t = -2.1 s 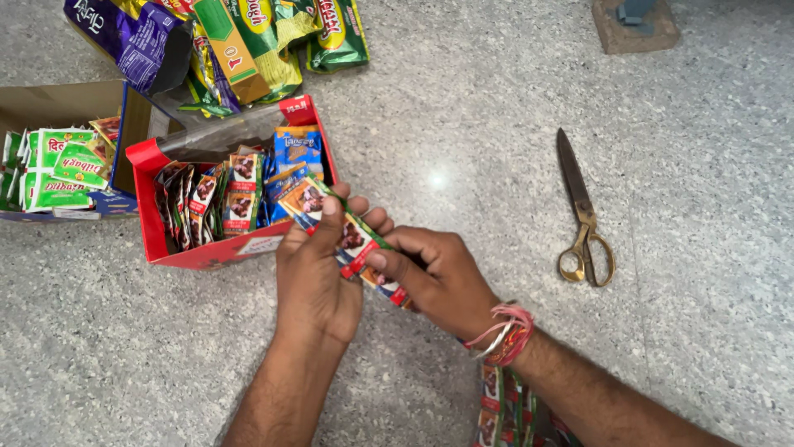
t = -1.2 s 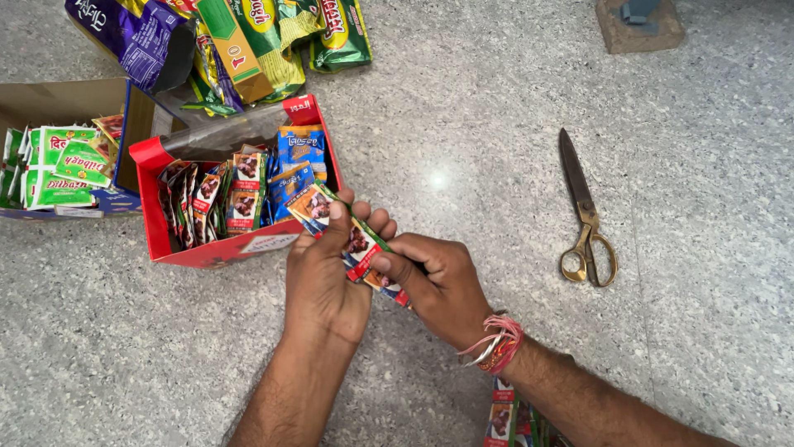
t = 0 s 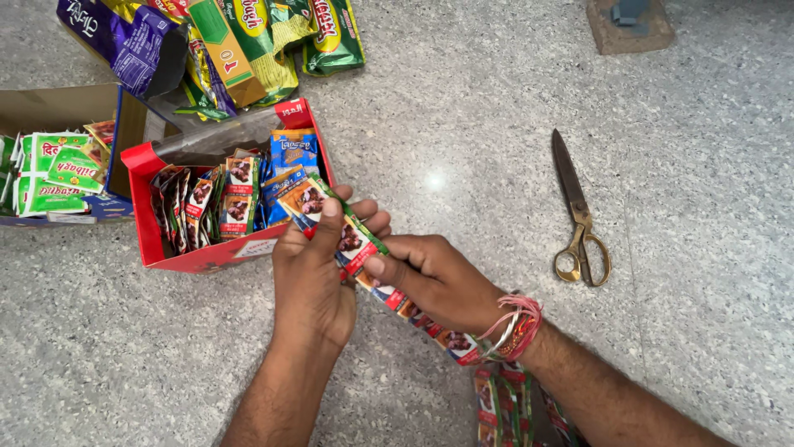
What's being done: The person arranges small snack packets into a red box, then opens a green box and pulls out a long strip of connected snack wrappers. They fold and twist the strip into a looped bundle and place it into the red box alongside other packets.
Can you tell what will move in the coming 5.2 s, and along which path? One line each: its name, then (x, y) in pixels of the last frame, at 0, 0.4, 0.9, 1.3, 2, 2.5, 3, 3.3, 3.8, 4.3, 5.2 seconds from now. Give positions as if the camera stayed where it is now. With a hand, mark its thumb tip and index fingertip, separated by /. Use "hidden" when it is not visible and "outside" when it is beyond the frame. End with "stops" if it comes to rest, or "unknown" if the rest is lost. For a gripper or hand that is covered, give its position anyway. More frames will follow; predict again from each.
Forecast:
long strip of red-green snack sachets: (453, 341) (441, 344) (436, 346) (436, 345) (446, 345) (445, 349) (447, 352) (444, 351) (447, 350) (449, 347) (459, 334)
short stack of red-green sachets: hidden hidden hidden hidden hidden hidden hidden hidden (260, 212) (144, 182) (178, 211)
left hand: (332, 199)/(344, 192) (340, 201)/(350, 194) (341, 202)/(350, 197) (342, 202)/(351, 195) (337, 197)/(349, 189) (330, 199)/(342, 191) (321, 204)/(334, 194) (312, 209)/(322, 197) (273, 196)/(264, 178) (145, 199)/(120, 153) (328, 204)/(323, 208)
right hand: (369, 265)/(360, 278) (371, 256)/(379, 281) (371, 256)/(370, 273) (372, 259)/(365, 267) (363, 270)/(357, 265) (367, 265)/(366, 265) (361, 267)/(371, 273) (355, 270)/(375, 282) (370, 259)/(371, 264) (370, 255)/(371, 261) (399, 215)/(397, 223)

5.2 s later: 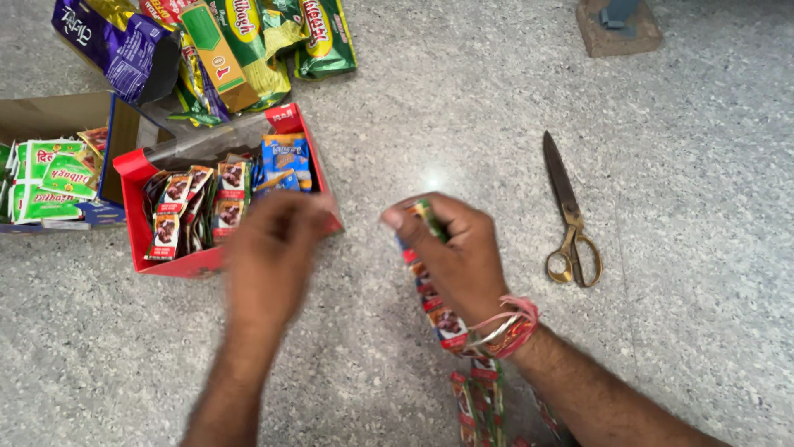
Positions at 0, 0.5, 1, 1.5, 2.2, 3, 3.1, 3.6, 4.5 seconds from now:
long strip of red-green snack sachets: (453, 335) (426, 300) (406, 317) (399, 320) (418, 348) (439, 306) (437, 300) (403, 293) (421, 322)
short piece of red-green sachets: hidden hidden hidden hidden (273, 214) (380, 235) (358, 227) (302, 214) (302, 214)
left hand: (322, 208)/(317, 213) (331, 209)/(327, 223) (327, 203)/(363, 191) (314, 200)/(343, 198) (279, 197)/(302, 186) (424, 254)/(420, 247) (406, 236)/(406, 227) (343, 208)/(337, 192) (340, 206)/(345, 202)
right hand: (392, 219)/(390, 227) (383, 231)/(376, 248) (368, 260)/(357, 267) (362, 263)/(356, 263) (360, 272)/(363, 277) (417, 197)/(415, 203) (410, 203)/(406, 205) (377, 244)/(376, 249) (370, 257)/(361, 257)

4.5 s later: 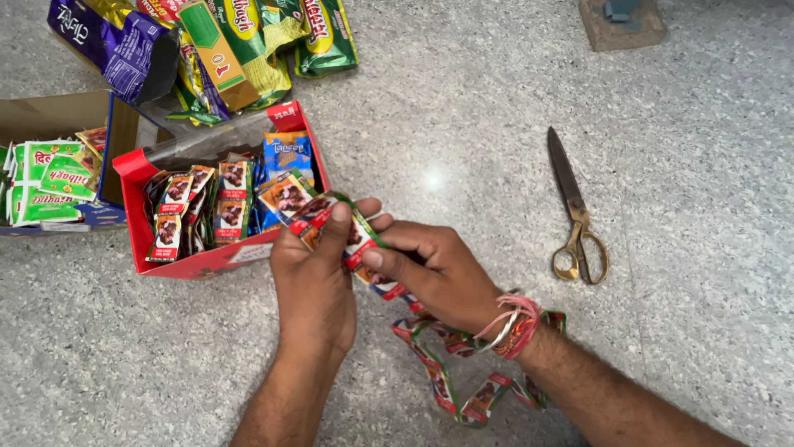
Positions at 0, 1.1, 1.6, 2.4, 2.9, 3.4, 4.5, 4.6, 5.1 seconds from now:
long strip of red-green snack sachets: (422, 323) (433, 341) (441, 341) (443, 339) (443, 339) (444, 337) (438, 336) (433, 327) (411, 307)
short piece of red-green sachets: (301, 214) (268, 199) (167, 172) (186, 190) (181, 181) (163, 181) (157, 207) stops
left hand: (339, 205)/(345, 202) (282, 192)/(286, 187) (191, 207)/(129, 175) (180, 206)/(165, 200) (182, 201)/(190, 184) (172, 211)/(166, 188) (297, 187)/(211, 142) (354, 211)/(309, 172) (338, 207)/(333, 218)
right hand: (370, 257)/(361, 258) (381, 242)/(372, 246) (373, 248)/(365, 254) (371, 249)/(365, 254) (371, 247)/(364, 254) (371, 248)/(365, 253) (381, 237)/(369, 242) (394, 221)/(378, 222) (390, 230)/(381, 242)

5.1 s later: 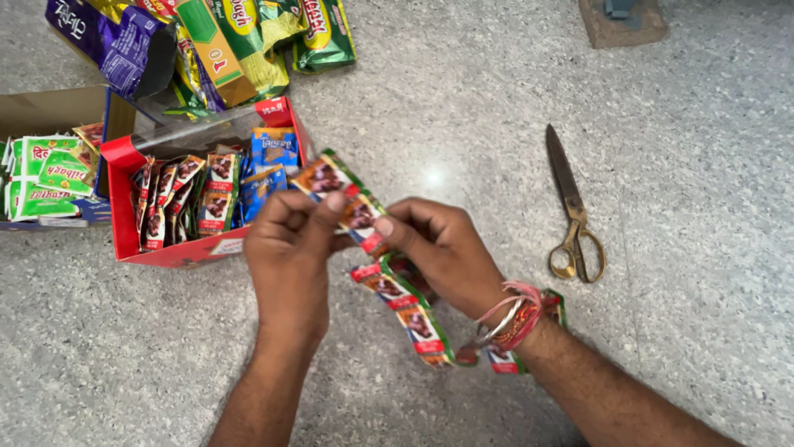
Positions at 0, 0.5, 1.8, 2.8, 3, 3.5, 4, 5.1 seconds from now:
long strip of red-green snack sachets: (403, 302) (398, 313) (411, 350) (430, 278) (434, 262) (446, 238) (437, 297) (392, 274)
pair of red-green sachets: hidden hidden (265, 209) (356, 241) (379, 272) (370, 266) (392, 241) (303, 211)
left hand: (331, 201)/(326, 212) (327, 191)/(355, 178) (271, 186)/(291, 175) (407, 252)/(406, 247) (405, 303)/(405, 291) (395, 291)/(387, 262) (440, 261)/(431, 238) (333, 191)/(333, 185)
right hand: (384, 225)/(375, 237) (372, 248)/(366, 255) (353, 274)/(353, 272) (461, 163)/(454, 169) (546, 122)/(539, 134) (531, 126)/(520, 144) (442, 167)/(439, 173) (374, 255)/(375, 270)

